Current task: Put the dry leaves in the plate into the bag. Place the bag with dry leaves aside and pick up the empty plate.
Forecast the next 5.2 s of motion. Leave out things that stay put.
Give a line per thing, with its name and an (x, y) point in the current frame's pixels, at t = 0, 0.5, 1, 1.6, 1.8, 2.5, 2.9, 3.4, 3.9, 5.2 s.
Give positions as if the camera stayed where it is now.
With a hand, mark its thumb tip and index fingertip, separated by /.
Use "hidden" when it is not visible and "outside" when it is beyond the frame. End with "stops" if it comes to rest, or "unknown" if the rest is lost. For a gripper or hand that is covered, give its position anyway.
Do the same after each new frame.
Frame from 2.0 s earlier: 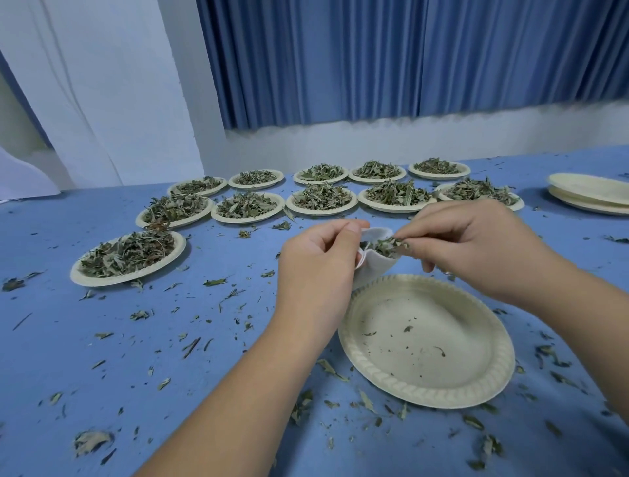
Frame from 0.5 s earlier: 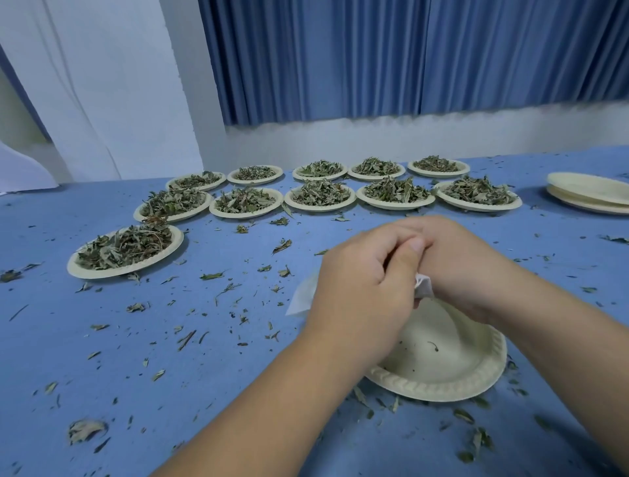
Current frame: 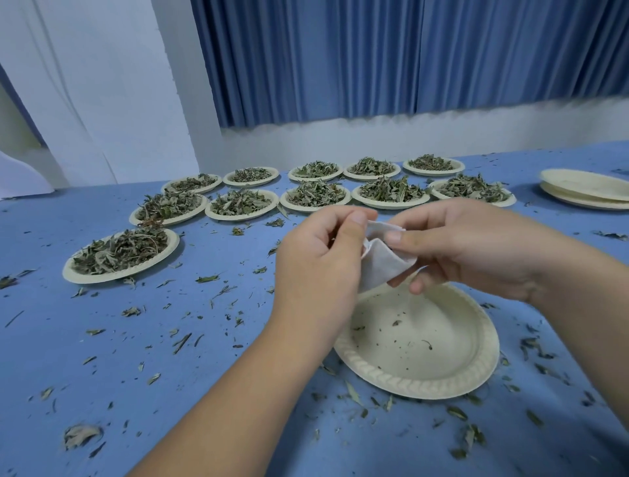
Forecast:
white drawstring bag: (381, 261) (399, 274) (396, 255) (403, 266) (405, 278) (482, 204) outside outside outside hidden
empty paper plate: (415, 334) (415, 334) (415, 334) (415, 334) (415, 334) (415, 334) (415, 334) (415, 334) (415, 334) (483, 284)
left hand: (360, 210)/(384, 216) (388, 228)/(416, 237) (375, 217)/(401, 229) (394, 229)/(420, 238) (399, 237)/(426, 245) (419, 171)/(445, 141) outside outside outside (357, 241)/(374, 243)
right hand: (386, 246)/(368, 256) (372, 263)/(360, 269) (382, 270)/(372, 243) (386, 264)/(385, 255) (390, 262)/(386, 263) (406, 274)/(402, 232) outside outside outside (541, 289)/(544, 290)

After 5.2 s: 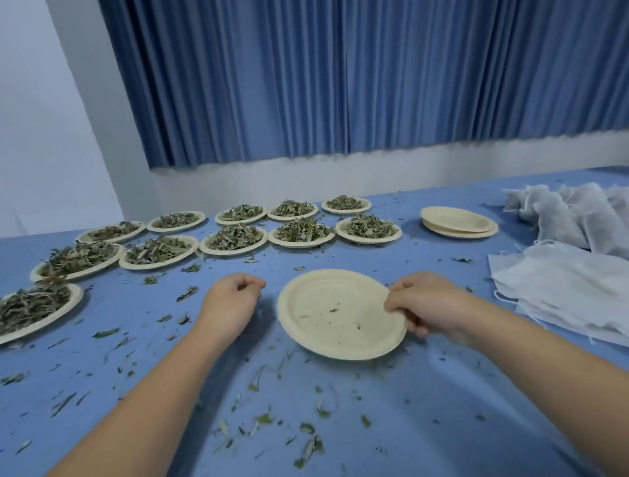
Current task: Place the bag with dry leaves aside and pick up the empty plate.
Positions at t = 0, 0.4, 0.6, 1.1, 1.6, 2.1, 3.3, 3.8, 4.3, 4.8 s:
empty paper plate: (341, 313) (457, 211) (462, 204) (457, 219) stops
white drawstring bag: (575, 280) (575, 280) (575, 280) (575, 280) (575, 280) (612, 285) (350, 285) (152, 351) (101, 370) (106, 375)
paper plate of dry leaves: (27, 313) (27, 313) (27, 313) (27, 313) (27, 313) (27, 313) (27, 313) (27, 313) (0, 317) (10, 299)
bunch of dry leaves: (27, 306) (27, 306) (27, 306) (27, 306) (27, 306) (27, 306) (27, 306) (27, 306) (27, 306) (27, 292)
left hand: (253, 283)/(267, 283) (340, 271)/(353, 273) (334, 271)/(348, 270) (338, 273)/(351, 272) (339, 274)/(354, 277) (342, 276)/(355, 281) (308, 252)/(316, 264) (106, 336)/(72, 345) (65, 356)/(48, 369) (58, 360)/(41, 372)
right hand: (391, 311)/(392, 312) (491, 231)/(491, 227) (485, 217)/(484, 215) (463, 231)/(464, 229) (508, 235)/(516, 242) (523, 276)/(534, 285) (342, 249)/(341, 255) (177, 283)/(183, 294) (77, 303)/(87, 308) (86, 287)/(84, 292)

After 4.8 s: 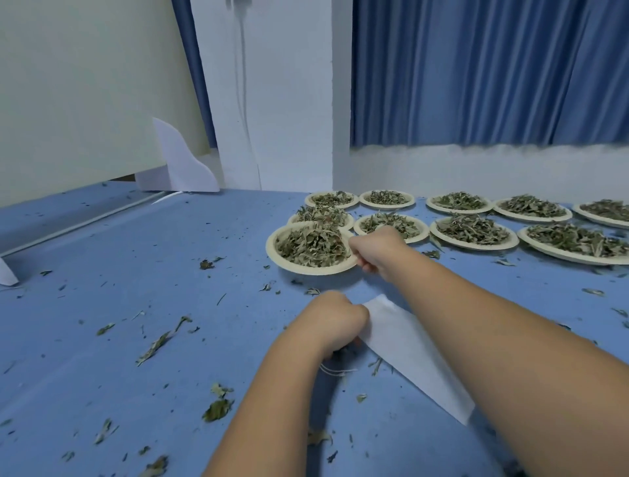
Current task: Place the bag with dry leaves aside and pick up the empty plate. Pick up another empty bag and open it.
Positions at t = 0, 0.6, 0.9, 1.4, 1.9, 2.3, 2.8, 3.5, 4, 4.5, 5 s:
white drawstring bag: (413, 354) (414, 335) (434, 325) (499, 250) (510, 278) (527, 284) (528, 302) (505, 274) (505, 279) (513, 287) (528, 298)
paper plate of dry leaves: (313, 248) (536, 319) (626, 388) outside stops
bunch of dry leaves: (313, 243) (511, 304) (584, 365) (586, 373) (586, 373) (586, 373) (586, 373) (586, 373) (583, 361) (591, 359) (589, 358)
left hand: (353, 317)/(348, 325) (357, 297)/(350, 305) (366, 279)/(359, 291) (453, 227)/(453, 239) (483, 269)/(493, 280) (514, 280)/(507, 290) (482, 290)/(484, 293) (449, 259)/(477, 261) (454, 263)/(476, 265) (464, 267)/(482, 271) (483, 275)/(499, 280)
right hand: (354, 251)/(356, 256) (576, 304)/(591, 308) outside outside (508, 261)/(510, 251) (528, 270)/(518, 277) (531, 289)/(514, 275) (523, 321)/(538, 313) (554, 313)/(560, 315) (571, 358)/(537, 313) (561, 352)/(547, 331)

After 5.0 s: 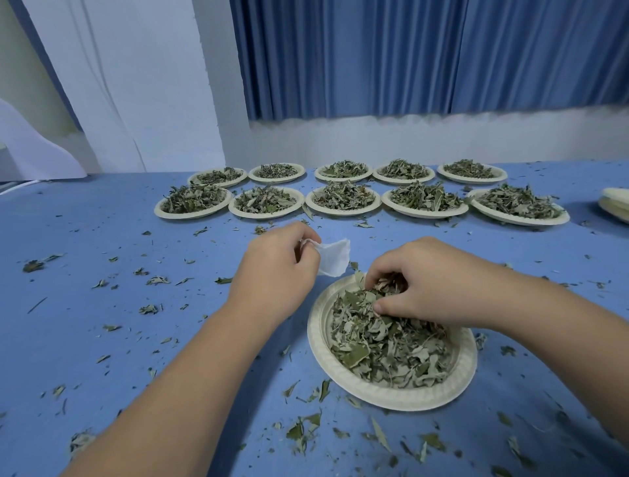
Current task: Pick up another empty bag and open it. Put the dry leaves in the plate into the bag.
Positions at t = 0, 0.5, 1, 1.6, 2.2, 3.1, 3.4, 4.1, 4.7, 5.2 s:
white drawstring bag: (331, 258) (333, 257) (345, 264) (355, 260) (363, 262) (360, 264) (357, 262) (349, 265) (356, 273) (355, 277)
bunch of dry leaves: (387, 305) (389, 291) (383, 281) (377, 282) (371, 292) (374, 293) (373, 296) (373, 291) stops
left hand: (306, 241)/(321, 244) (313, 238)/(326, 244) (329, 239)/(336, 242) (349, 250)/(365, 258) (355, 249)/(365, 259) (358, 251)/(370, 271) (356, 253)/(371, 263) (347, 252)/(357, 281) (356, 254)/(373, 268) (356, 251)/(374, 262)
right hand: (363, 304)/(358, 287) (378, 277)/(367, 267) (376, 267)/(366, 252) (351, 281)/(341, 252) (356, 271)/(359, 255) (365, 265)/(364, 264) (356, 268)/(357, 268) (348, 311)/(342, 255) (365, 275)/(360, 267) (367, 267)/(353, 258)

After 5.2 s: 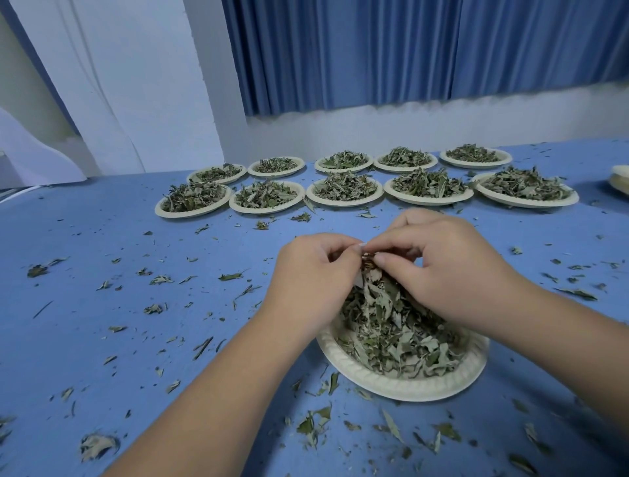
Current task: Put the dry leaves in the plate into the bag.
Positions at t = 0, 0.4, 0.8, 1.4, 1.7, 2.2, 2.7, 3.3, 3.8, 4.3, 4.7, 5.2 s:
white drawstring bag: (360, 268) (364, 260) (369, 253) (370, 251) (373, 255) (368, 258) (352, 259) (357, 266) (357, 269) (359, 266) (361, 253) (372, 255)
bunch of dry leaves: (377, 279) (379, 285) (379, 286) (388, 274) (386, 270) (380, 265) (362, 263) (376, 260) (373, 261) (373, 260) (373, 256) (371, 251)
left hand: (360, 241)/(379, 251) (363, 246)/(383, 255) (363, 242)/(378, 255) (363, 242)/(380, 249) (371, 242)/(394, 259) (369, 237)/(390, 244) (349, 233)/(367, 234) (356, 236)/(378, 239) (356, 234)/(380, 239) (361, 235)/(378, 240) (359, 233)/(378, 235) (370, 235)/(389, 238)
right hand: (372, 256)/(357, 248) (365, 259)/(363, 259) (339, 320)/(375, 252) (370, 278)/(372, 254) (376, 263)/(365, 252) (370, 258)/(362, 257) (356, 249)/(364, 281) (370, 253)/(370, 251) (368, 255)/(359, 245) (367, 259)/(365, 239) (361, 251)/(370, 226) (354, 260)/(357, 251)

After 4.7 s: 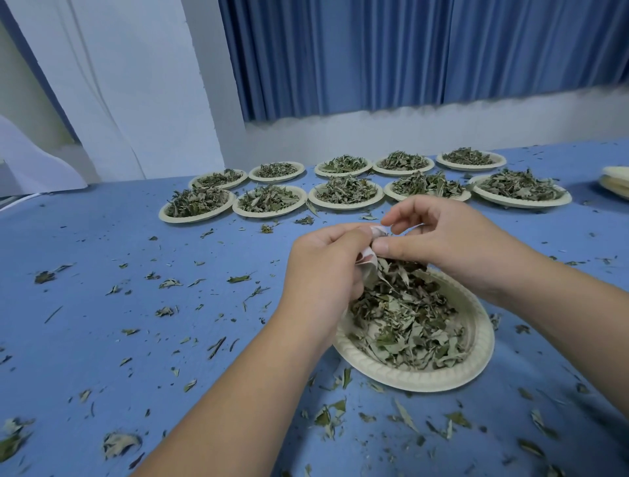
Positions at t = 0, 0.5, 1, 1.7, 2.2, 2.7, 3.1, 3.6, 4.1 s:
bunch of dry leaves: (382, 255) (380, 250) (379, 246) (388, 247) (397, 251) (391, 249) (385, 251) (382, 249) (377, 244)
left hand: (368, 233)/(385, 235) (378, 235)/(397, 238) (357, 229)/(377, 229) (358, 228)/(375, 228) (368, 234)/(386, 232) (370, 233)/(386, 234) (367, 230)/(382, 232) (360, 231)/(375, 231) (360, 230)/(375, 230)
right hand: (370, 250)/(377, 227) (363, 259)/(365, 251) (373, 240)/(363, 210) (370, 257)/(371, 239) (373, 253)/(364, 241) (383, 253)/(378, 251) (379, 252)/(364, 237) (376, 256)/(368, 235) (373, 253)/(372, 235)

